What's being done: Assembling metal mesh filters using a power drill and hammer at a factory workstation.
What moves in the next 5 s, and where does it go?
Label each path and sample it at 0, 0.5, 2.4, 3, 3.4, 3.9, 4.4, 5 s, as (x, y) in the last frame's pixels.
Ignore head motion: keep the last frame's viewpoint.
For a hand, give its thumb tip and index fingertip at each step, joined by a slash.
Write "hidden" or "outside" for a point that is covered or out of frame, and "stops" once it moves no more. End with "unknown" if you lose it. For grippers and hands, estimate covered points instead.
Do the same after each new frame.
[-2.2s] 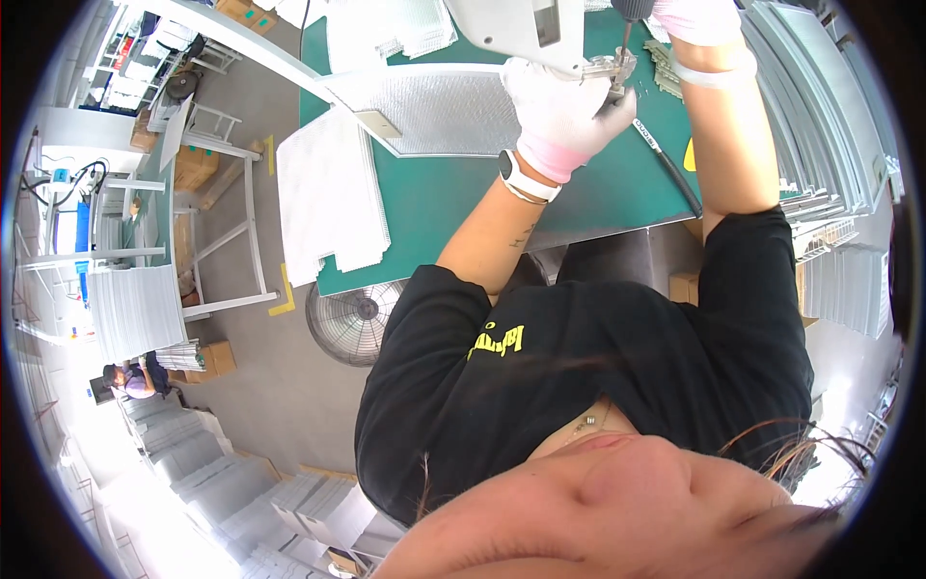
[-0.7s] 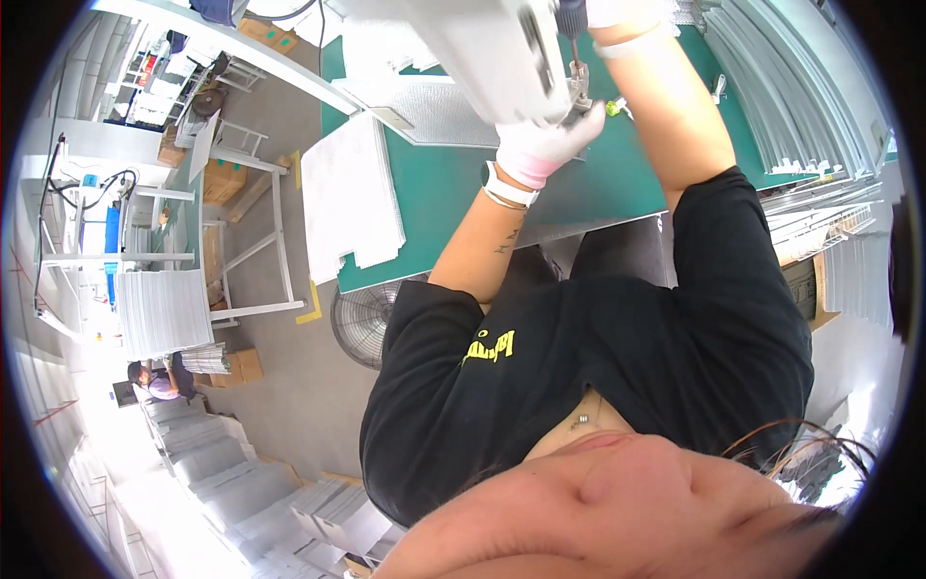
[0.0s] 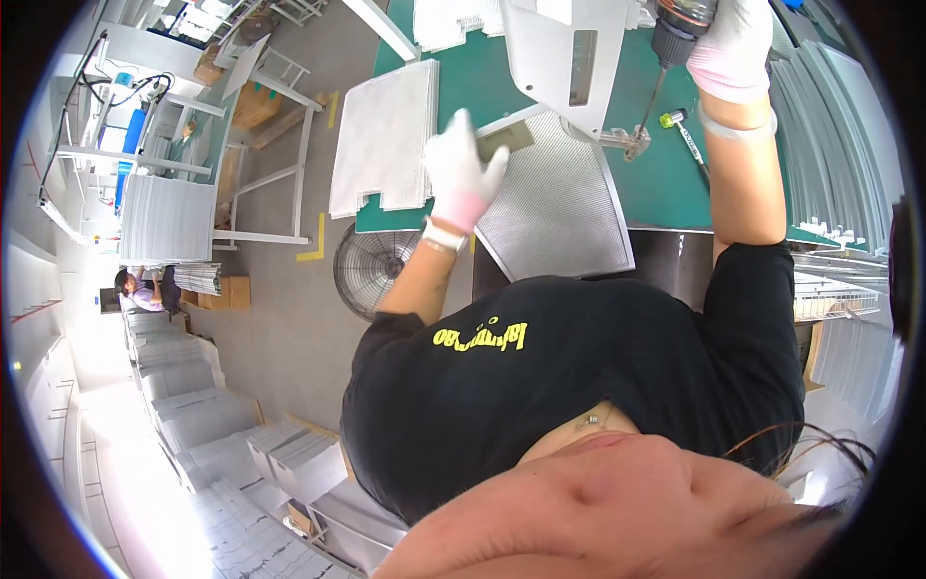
framed metal mesh filter: (553, 200) (629, 242) (639, 213) hidden hidden hidden hidden hidden
power drill with screw feeder: (666, 32) (669, 83) hidden outside stops
notched metal mesh sheet: (385, 138) (385, 138) (385, 138) (390, 130) (383, 137) (494, 94) (528, 126) (528, 126)
left hand: (501, 147)/(477, 118) (606, 222)/(590, 210) (618, 175)/(614, 108) (420, 195)/(372, 185) (367, 192)/(333, 177) (519, 197)/(487, 165) (449, 33)/(430, 36) (442, 2)/(407, 7)
right hand: outside (739, 1)/(673, 1) (704, 107)/(701, 20) unknown

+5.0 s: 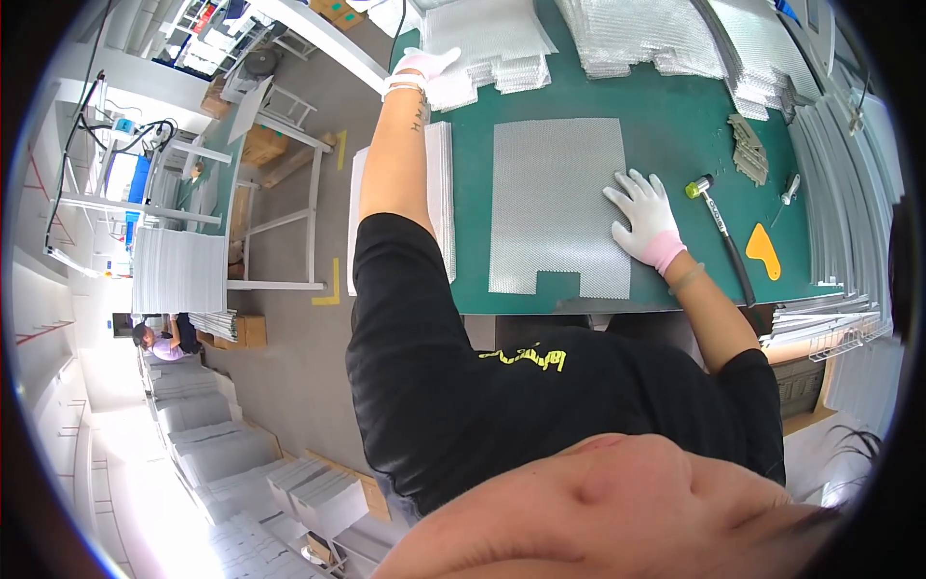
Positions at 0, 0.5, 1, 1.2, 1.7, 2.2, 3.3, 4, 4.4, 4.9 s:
notched metal mesh sheet: (485, 41) (459, 24) (499, 78) (564, 183) (579, 200) (581, 196) (587, 222) (584, 228) (584, 227) (594, 216)
notched metal mesh sheet: hidden hidden hidden hidden (614, 192) (381, 201) (403, 240) stops
notched metal mesh sheet: hidden hidden hidden hidden hidden (375, 192) (394, 223) stops
left hand: (458, 49)/(420, 52) (410, 63)/(411, 53) (416, 164)/(415, 137) (497, 261)/(477, 230) (514, 265)/(503, 241) (531, 274)/(526, 248) (540, 296)/(530, 275) (542, 292)/(534, 271) (540, 292)/(536, 259) (551, 282)/(545, 249)

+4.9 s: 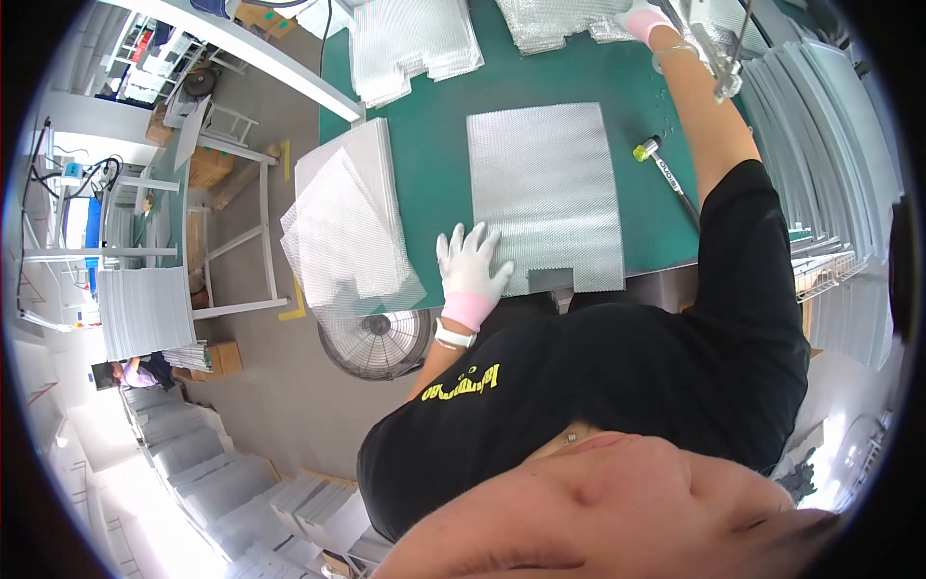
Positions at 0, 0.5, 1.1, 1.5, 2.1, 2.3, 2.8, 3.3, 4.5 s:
notched metal mesh sheet: (352, 243) (352, 243) (352, 243) (352, 243) (352, 243) (352, 243) (352, 243) (351, 254) (531, 190)
notched metal mesh sheet: (564, 17) (580, 5) (551, 65) (520, 171) (531, 183) (533, 185) (531, 184) (532, 181) hidden
left hand: (506, 264)/(496, 232) (510, 252)/(491, 220) (506, 244)/(484, 206) (504, 246)/(457, 214) (504, 233)/(459, 200) (504, 232)/(459, 197) (504, 227)/(468, 190) (492, 323)/(486, 303) (499, 255)/(475, 230)
right hand: (617, 16)/(627, 7) outside (695, 45)/(683, 21) (619, 225)/(625, 192) (606, 233)/(612, 205) (606, 234)/(612, 205) (609, 226)/(613, 201) (424, 275)/(412, 256) (616, 229)/(626, 190)

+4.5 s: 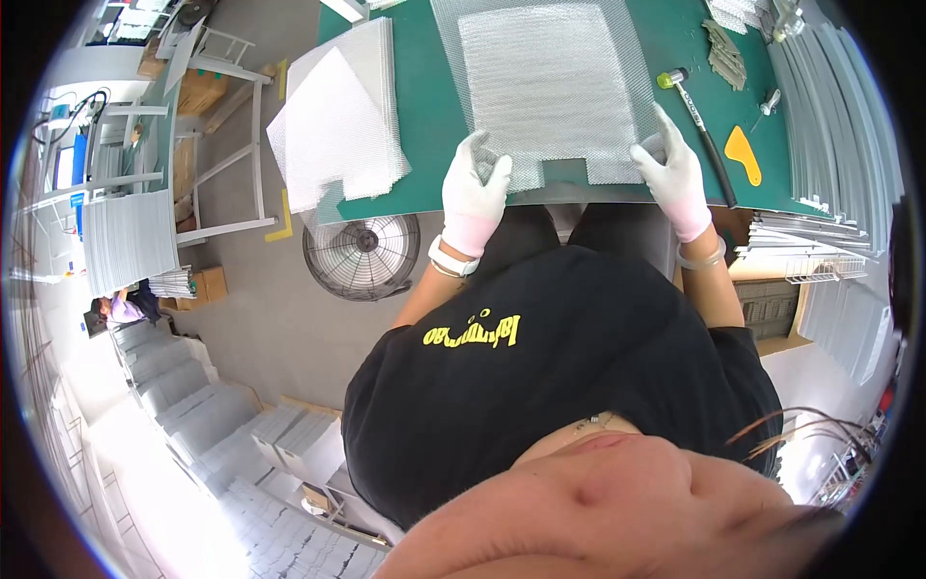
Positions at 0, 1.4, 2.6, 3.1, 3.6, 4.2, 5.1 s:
notched metal mesh sheet: (550, 87) (587, 73) (587, 73) hidden hidden hidden hidden
notched metal mesh sheet: hidden hidden (491, 15) (545, 80) (545, 92) (547, 91) (556, 121)
left hand: (505, 160)/(480, 131) (511, 154)/(504, 113) (499, 96)/(454, 61) (517, 140)/(476, 97) (517, 145)/(480, 104) (513, 142)/(493, 92) (536, 213)/(545, 211)
right hand: (635, 150)/(648, 113) outside/(769, 3) (596, 153)/(639, 87) (631, 138)/(652, 87) (622, 147)/(632, 112) (685, 47)/(686, 43) (568, 249)/(557, 241)

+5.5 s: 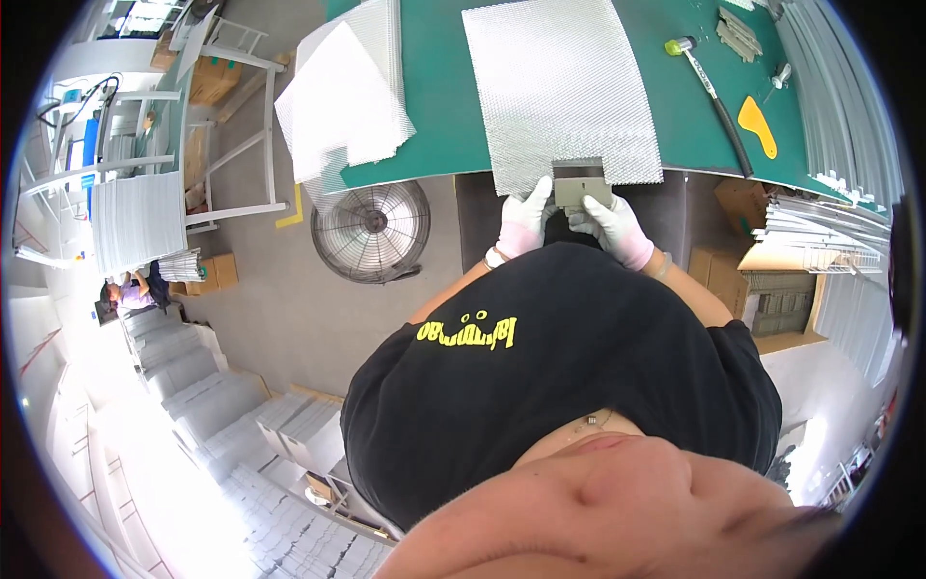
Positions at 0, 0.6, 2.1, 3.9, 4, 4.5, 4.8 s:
notched metal mesh sheet: (561, 90) (562, 88) (560, 81) (592, 90) (589, 84) (580, 51) (576, 19)
gray plastic latch: (582, 193) (586, 184) (591, 161) (624, 183) (619, 178) (606, 129) (571, 83)
left hand: (545, 179)/(550, 178) (552, 178)/(554, 175) (597, 142)/(604, 96) (641, 164)/(659, 146) (637, 159)/(657, 142) (606, 146)/(602, 98) (574, 108)/(579, 70)
right hand: (586, 197)/(573, 194) (585, 192)/(578, 194) (604, 161)/(584, 160) (635, 157)/(609, 160) (627, 155)/(602, 165) (756, 242)/(766, 249) (762, 226)/(752, 228)

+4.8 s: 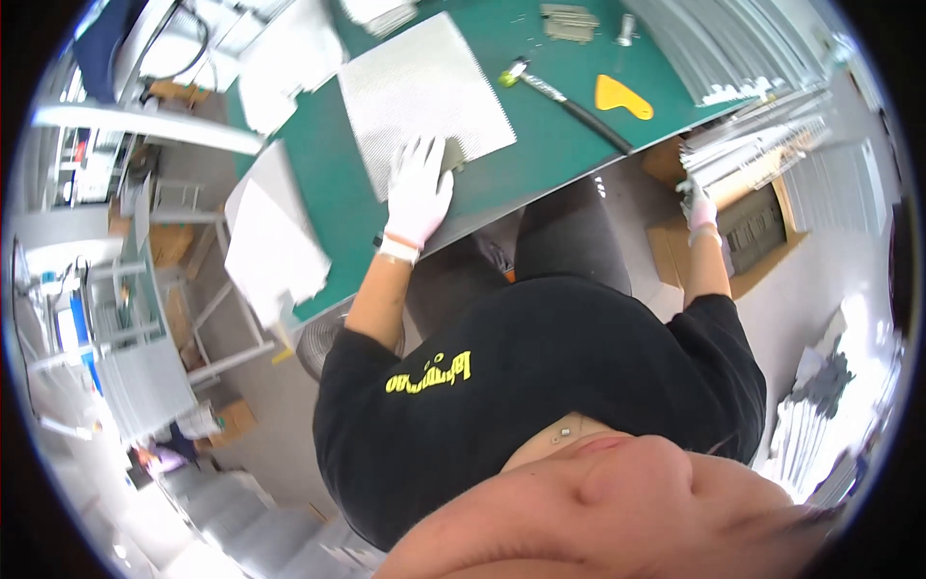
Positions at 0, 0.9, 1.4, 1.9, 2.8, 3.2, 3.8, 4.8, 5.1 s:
notched metal mesh sheet: (422, 98) (422, 98) (422, 98) (427, 134) (407, 103) (411, 101) (415, 100) (323, 133) (269, 105)
gray plastic latch: (453, 153) (453, 153) (453, 153) (434, 197) (426, 147) (429, 147) (445, 150) (422, 227) (370, 167)
aluminum frame strip: hidden (507, 192) (588, 240) (548, 237) (563, 251) (565, 254) (574, 225) (548, 264) (444, 274)
left hand: (452, 178)/(441, 145) (337, 221)/(360, 199) (404, 239)/(443, 251) (479, 251)/(485, 235) (486, 121)/(497, 114) (496, 123)/(506, 122) (408, 195)/(396, 177) (339, 305)/(304, 287) (268, 265)/(279, 267)
right hand: (692, 176)/(684, 184) (683, 164)/(663, 159) (598, 49)/(581, 60) (494, 134)/(485, 151) (529, 180)/(524, 147) (528, 182)/(525, 147) (495, 120)/(495, 120) (499, 177)/(485, 134) (451, 98)/(500, 100)

